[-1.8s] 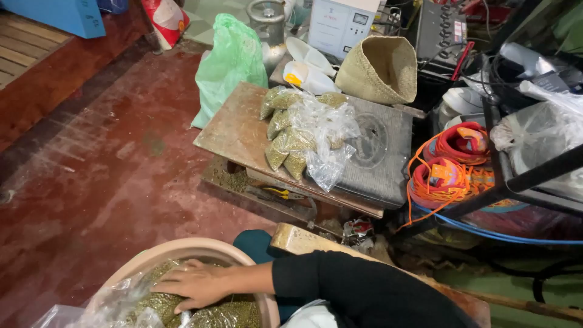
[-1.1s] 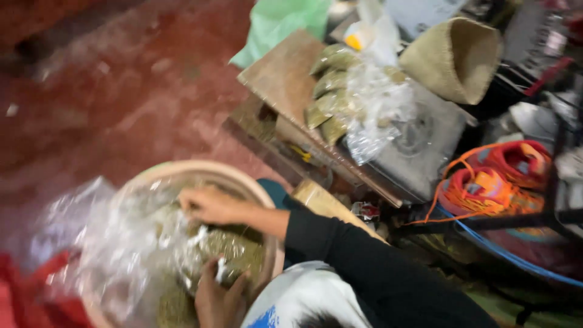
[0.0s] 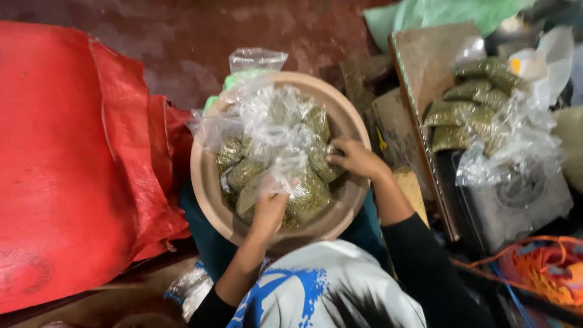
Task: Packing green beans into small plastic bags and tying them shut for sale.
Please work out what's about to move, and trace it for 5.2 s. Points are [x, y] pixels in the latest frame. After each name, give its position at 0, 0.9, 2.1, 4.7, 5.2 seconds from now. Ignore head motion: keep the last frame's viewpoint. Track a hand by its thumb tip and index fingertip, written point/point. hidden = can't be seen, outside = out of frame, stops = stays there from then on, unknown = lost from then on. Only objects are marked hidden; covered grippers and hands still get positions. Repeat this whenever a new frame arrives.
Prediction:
small plastic bag of green beans: [305, 196] [298, 195] [391, 194] [556, 156] [543, 163]
left hand: [300, 178]/[289, 163] [285, 187]/[275, 172] [406, 209]/[387, 172] unknown
right hand: [329, 159]/[332, 154] [329, 127]/[327, 120] [386, 205]/[393, 187] [543, 148]/[558, 146] [517, 141]/[532, 129]

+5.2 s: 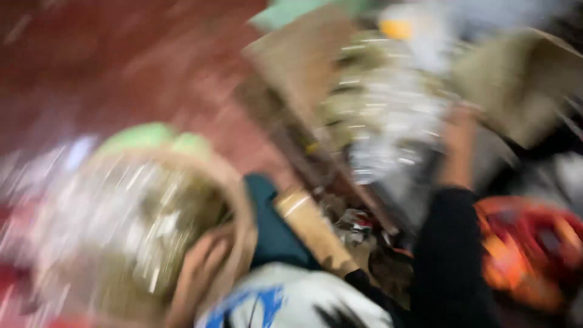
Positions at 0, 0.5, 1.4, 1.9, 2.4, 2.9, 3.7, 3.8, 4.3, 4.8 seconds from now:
small plastic bag of green beans: [465, 139] [448, 149] stops
small plastic bag of green beans: hidden [153, 249] [161, 272] [160, 273] [165, 271] [171, 264] [174, 256] [174, 252] [182, 258] [178, 244]
left hand: [225, 245]/[235, 228] [110, 281]/[110, 263] [168, 250]/[151, 236] [156, 252]/[151, 246] [156, 250]/[149, 249] [158, 253]/[152, 250] [155, 247]/[150, 240] [154, 246]/[142, 232] [157, 251]/[163, 247] [182, 243]/[168, 226]
right hand: [449, 118]/[458, 103] [233, 185]/[228, 171] [160, 247]/[154, 248] [150, 254]/[141, 248] [153, 263]/[149, 262] [157, 241]/[158, 238] [162, 231]/[158, 226] [165, 221]/[160, 211] [187, 270]/[188, 240] [170, 259]/[174, 232]

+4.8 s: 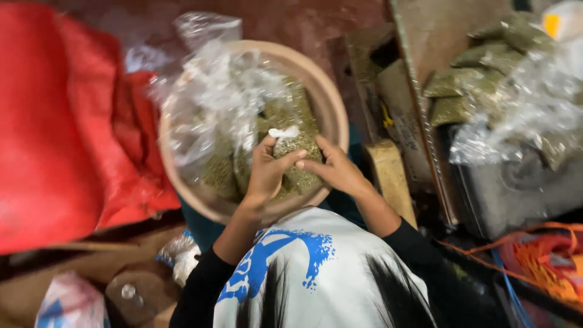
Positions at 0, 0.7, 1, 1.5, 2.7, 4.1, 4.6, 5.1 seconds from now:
small plastic bag of green beans: [558, 149] [558, 149] [558, 149] [558, 149] [540, 141] [576, 149] [562, 151] [562, 151]
small plastic bag of green beans: [293, 157] [547, 159] outside [574, 174] [578, 183] stops
left hand: [310, 153]/[298, 134] [356, 143]/[359, 144] [336, 140]/[340, 138] [308, 155]/[318, 155] [315, 138]/[315, 133] [353, 146]/[357, 143] [348, 153]/[355, 149] [267, 131]/[273, 124]
right hand: [296, 165]/[298, 143] [566, 156]/[566, 154] outside outside [560, 134]/[573, 135] [551, 134]/outside [496, 119]/[512, 92] [446, 141]/[446, 132]

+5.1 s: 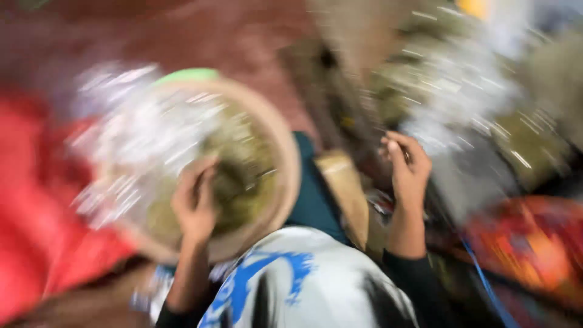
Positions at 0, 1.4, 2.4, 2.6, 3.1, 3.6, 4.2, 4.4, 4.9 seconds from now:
small plastic bag of green beans: hidden [211, 200] [203, 234] [220, 235] [214, 241] [195, 248] [224, 231] [230, 220] [225, 216]
left hand: [209, 172]/[213, 164] [227, 177]/[243, 181] [152, 190]/[178, 216] [165, 194]/[193, 210] [167, 192]/[193, 212] [197, 197]/[214, 221] [240, 205]/[239, 223] [243, 201]/[234, 224] [230, 195]/[233, 222]
right hand: [392, 143]/[389, 135] [148, 186]/[143, 182] [207, 231]/[226, 212] [213, 220]/[226, 210] [218, 257]/[215, 230] [204, 241]/[196, 214] [217, 164]/[218, 171] [236, 157]/[236, 158] [219, 217]/[211, 213]

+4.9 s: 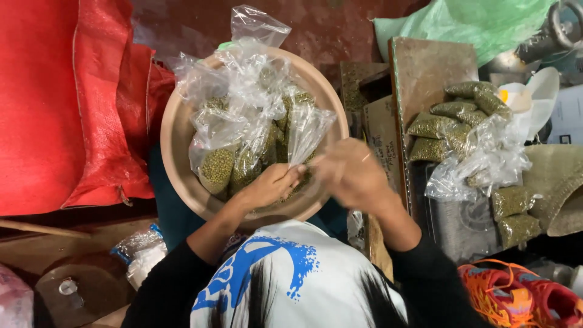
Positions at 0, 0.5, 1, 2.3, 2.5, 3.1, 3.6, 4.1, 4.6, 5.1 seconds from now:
small plastic bag of green beans: [288, 182] [282, 186] [280, 180] [282, 183] [283, 182] [275, 178] [280, 176] stops
left hand: [302, 165]/[292, 191] [304, 184]/[291, 200] [290, 165]/[295, 160] [293, 188]/[302, 187] [298, 188]/[303, 190] [273, 165]/[274, 161] [288, 155]/[289, 149] [288, 160]/[288, 154] [286, 162]/[286, 154] [290, 156]/[289, 151]
right hand: [321, 176]/[315, 170] [304, 165]/[290, 162] [320, 157]/[320, 171] [288, 182]/[265, 169] [286, 187]/[271, 172] [292, 158]/[289, 152] [289, 162]/[292, 151] [292, 164]/[311, 126] [296, 157]/[294, 154] [294, 158]/[298, 151]

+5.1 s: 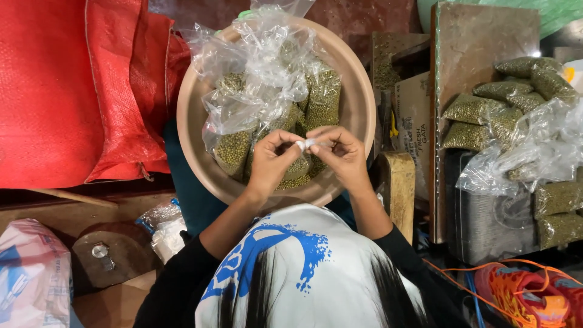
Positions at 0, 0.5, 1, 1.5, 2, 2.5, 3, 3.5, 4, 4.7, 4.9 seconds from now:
left hand: [306, 145]/[306, 140] [303, 148]/[300, 144] [299, 144]/[301, 142] [291, 143]/[294, 138] [302, 161]/[299, 145] [296, 155]/[294, 154] [294, 144]/[296, 139] [298, 154]/[297, 148] [298, 150]/[297, 141] [283, 150]/[291, 147] [299, 160]/[293, 149]
right hand: [310, 148]/[314, 140] [310, 149]/[335, 117] [305, 141]/[304, 140] [297, 142]/[295, 137] [298, 146]/[299, 148] [298, 139]/[296, 142] [301, 142]/[299, 142] [303, 140]/[300, 143] [305, 144]/[299, 137] [305, 136]/[303, 135] [305, 137]/[302, 135]

